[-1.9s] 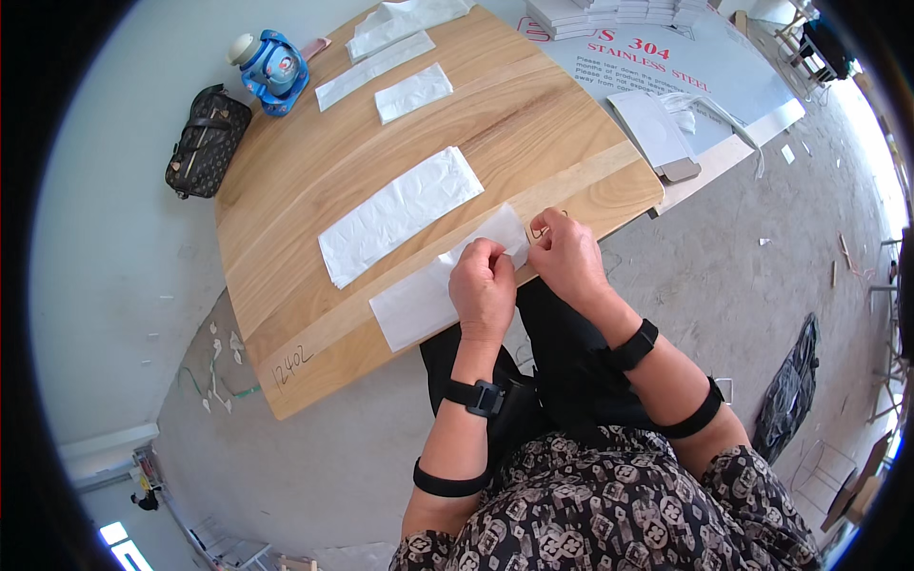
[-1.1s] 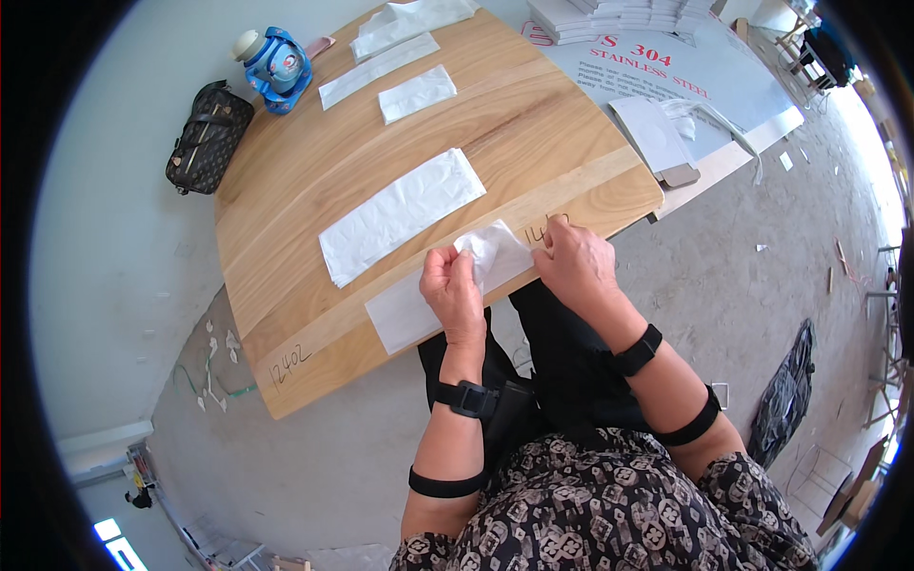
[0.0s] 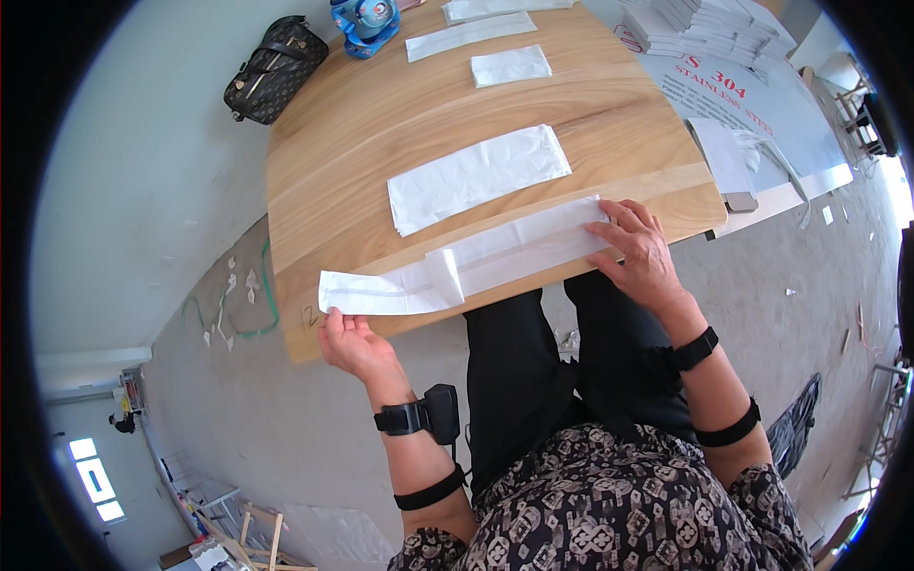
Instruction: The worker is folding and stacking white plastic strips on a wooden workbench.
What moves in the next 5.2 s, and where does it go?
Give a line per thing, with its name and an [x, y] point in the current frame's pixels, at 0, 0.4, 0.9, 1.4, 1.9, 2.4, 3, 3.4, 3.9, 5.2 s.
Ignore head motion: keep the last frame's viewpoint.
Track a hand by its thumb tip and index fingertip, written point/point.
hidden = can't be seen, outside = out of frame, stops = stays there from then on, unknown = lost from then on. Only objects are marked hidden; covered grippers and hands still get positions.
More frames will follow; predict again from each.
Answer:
white plastic strip: [460, 268] [457, 269] [450, 275] [440, 278] [441, 278] [441, 276] [446, 274] [454, 261] [465, 240] [531, 228]
left hand: [333, 308]/[331, 305] [333, 302]/[330, 299] [306, 310]/[304, 305] [293, 312]/[289, 309] [299, 305]/[295, 302] [327, 291]/[327, 296] [390, 283]/[389, 284] [464, 296]/[441, 278] [446, 311]/[407, 284] [483, 301]/[444, 273]

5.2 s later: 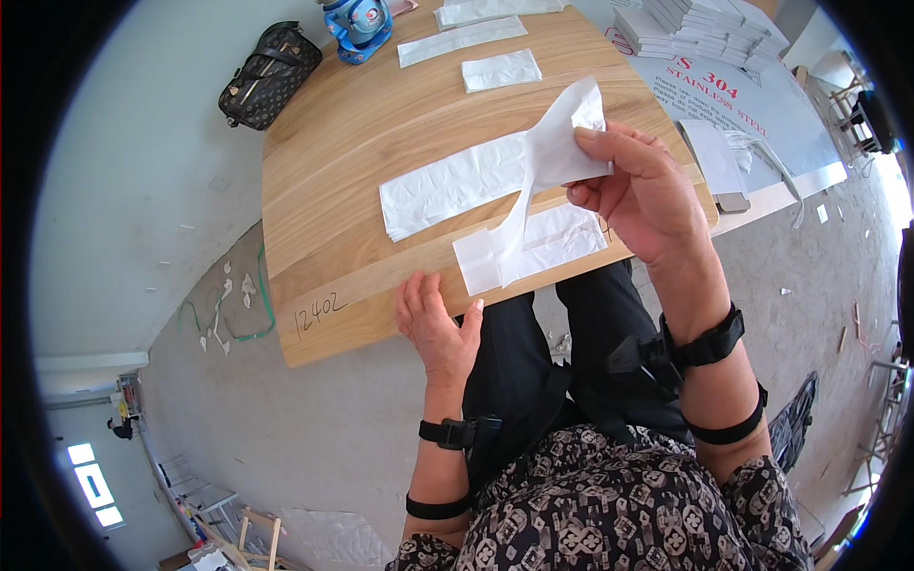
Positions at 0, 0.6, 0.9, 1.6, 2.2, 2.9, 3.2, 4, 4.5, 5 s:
white plastic strip: [517, 233] [547, 224] [561, 225] [501, 197] [555, 234] [568, 231] [568, 234] [568, 231] [513, 244] [502, 258]
left hand: [474, 305]/[435, 278] [519, 311]/[472, 261] [522, 307]/[476, 258] [499, 273]/[476, 246] [469, 270]/[467, 269] [484, 272]/[487, 250] [485, 271]/[490, 252] [508, 252]/[497, 259] [425, 280]/[420, 291] [423, 291]/[409, 289]
right hand: [584, 129]/[562, 133] [649, 130]/[626, 135] [647, 137]/[625, 140] [581, 125]/[555, 126] [643, 175]/[629, 175] [655, 187]/[648, 191] [650, 196]/[645, 204] [642, 190]/[637, 196] [601, 215]/[602, 225] [585, 240]/[596, 223]

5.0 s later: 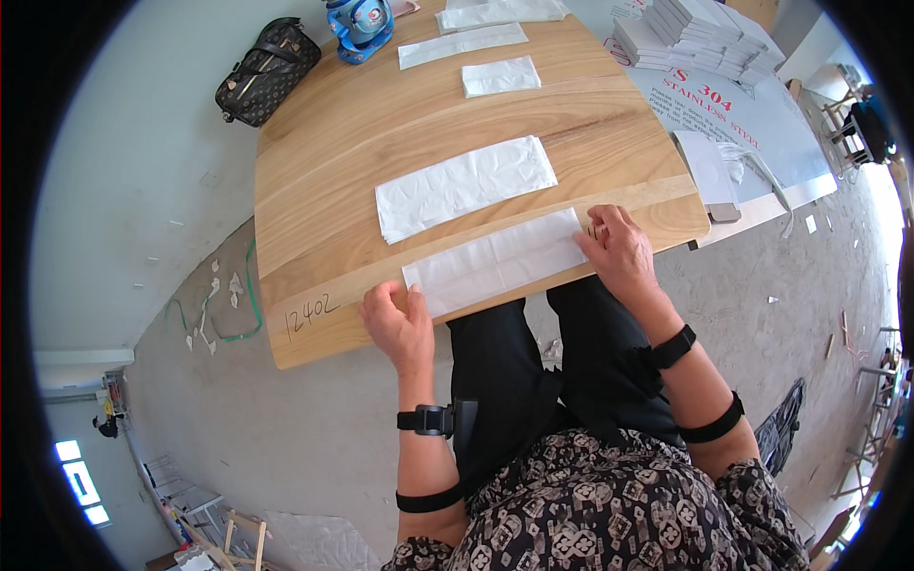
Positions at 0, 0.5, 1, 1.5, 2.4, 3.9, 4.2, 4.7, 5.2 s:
white plastic strip: [497, 263] [504, 296] [504, 253] [504, 253] [504, 253] [502, 249] [504, 252] [500, 247] [563, 217]
left hand: [416, 294]/[402, 293] [423, 318]/[421, 315] [399, 255]/[383, 269] [397, 214]/[376, 212] [385, 210]/[390, 203] [480, 307]/[470, 281] [482, 308]/[472, 284] [463, 315]/[434, 288] [498, 285]/[465, 247]
right hand: [579, 247]/[590, 231] [594, 262]/[596, 256] [576, 193]/[593, 195] [538, 172]/[549, 153] [553, 164]/[549, 160] [579, 204]/[583, 197] [579, 210]/[580, 202] [568, 192]/[564, 188] [653, 145]/[640, 139]

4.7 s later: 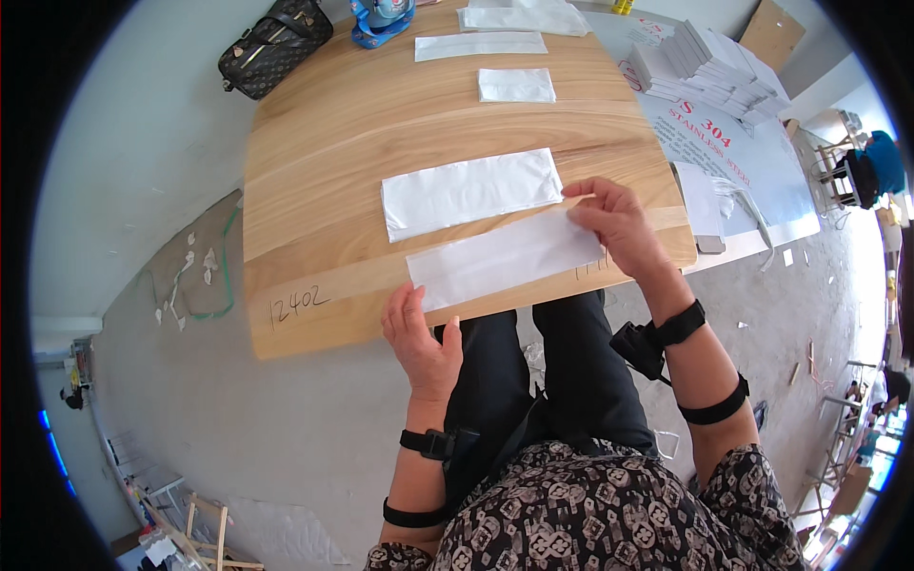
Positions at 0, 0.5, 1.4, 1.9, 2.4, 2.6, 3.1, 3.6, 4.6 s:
white plastic strip: [503, 257] [567, 235] [551, 236] [555, 212] [554, 247] [551, 245] [555, 244] [556, 244] [567, 237]
left hand: [456, 319]/[431, 290] [492, 292]/[466, 252] [495, 281]/[463, 245] [465, 268]/[460, 250] [458, 273]/[471, 261] [459, 271]/[471, 256] [472, 270]/[484, 254] [476, 272]/[486, 252] [476, 262]/[470, 259]
right hand: [575, 212]/[570, 207] [660, 179]/[649, 170] [613, 161]/[589, 153] [643, 157]/[625, 146] [630, 213]/[628, 205] [629, 208]/[627, 201] [639, 206]/[639, 201] [639, 215]/[641, 207] [504, 283]/[520, 248]

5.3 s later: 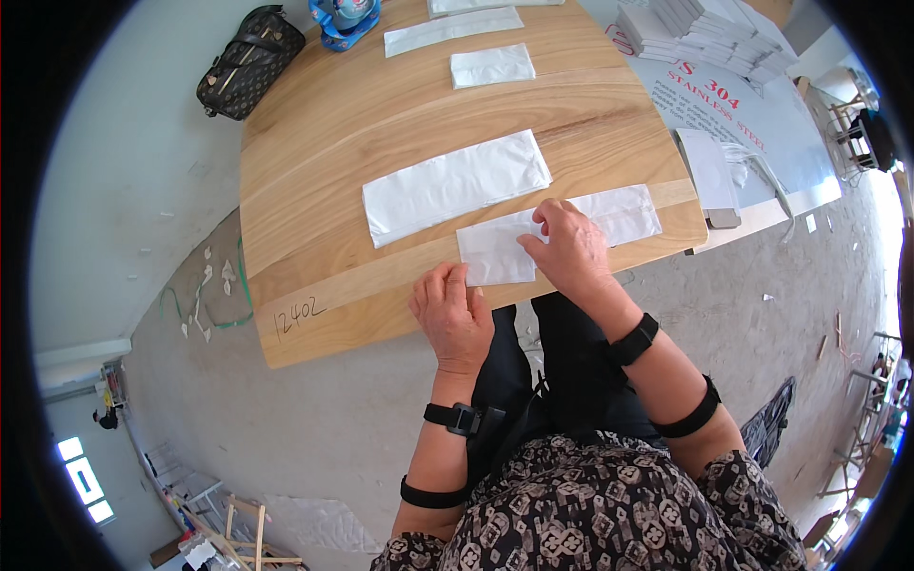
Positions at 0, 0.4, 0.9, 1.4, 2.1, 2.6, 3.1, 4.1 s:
left hand: [476, 294]/[465, 268] [477, 294]/[465, 268] [476, 294]/[463, 268] [475, 296]/[459, 265] [530, 286]/[485, 233] [483, 250]/[470, 253] [461, 249]/[448, 241] [510, 181]/[503, 185]
right hand: [530, 237]/[542, 221] [528, 232]/[533, 229] [527, 225]/[529, 222] [538, 212]/[539, 210] [560, 208]/[556, 202] [536, 279]/[540, 226] [501, 316]/[510, 244] [542, 170]/[542, 180]

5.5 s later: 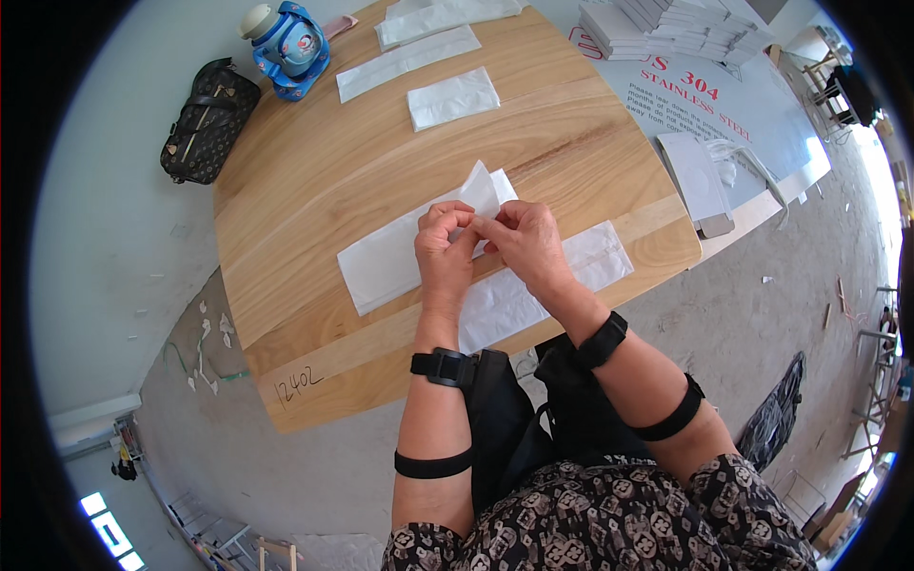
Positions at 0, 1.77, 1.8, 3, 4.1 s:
white plastic strip: [420, 240] [415, 244] [415, 244] [410, 241] [459, 318]
left hand: [474, 218]/[474, 224] [461, 222]/[465, 222] [462, 222]/[467, 221] [444, 214]/[453, 207] [408, 356]/[414, 345]
right hand: [483, 223]/[490, 236] [479, 222]/[482, 232] [480, 221]/[483, 231] [478, 211]/[496, 212] [537, 307]/[543, 311]

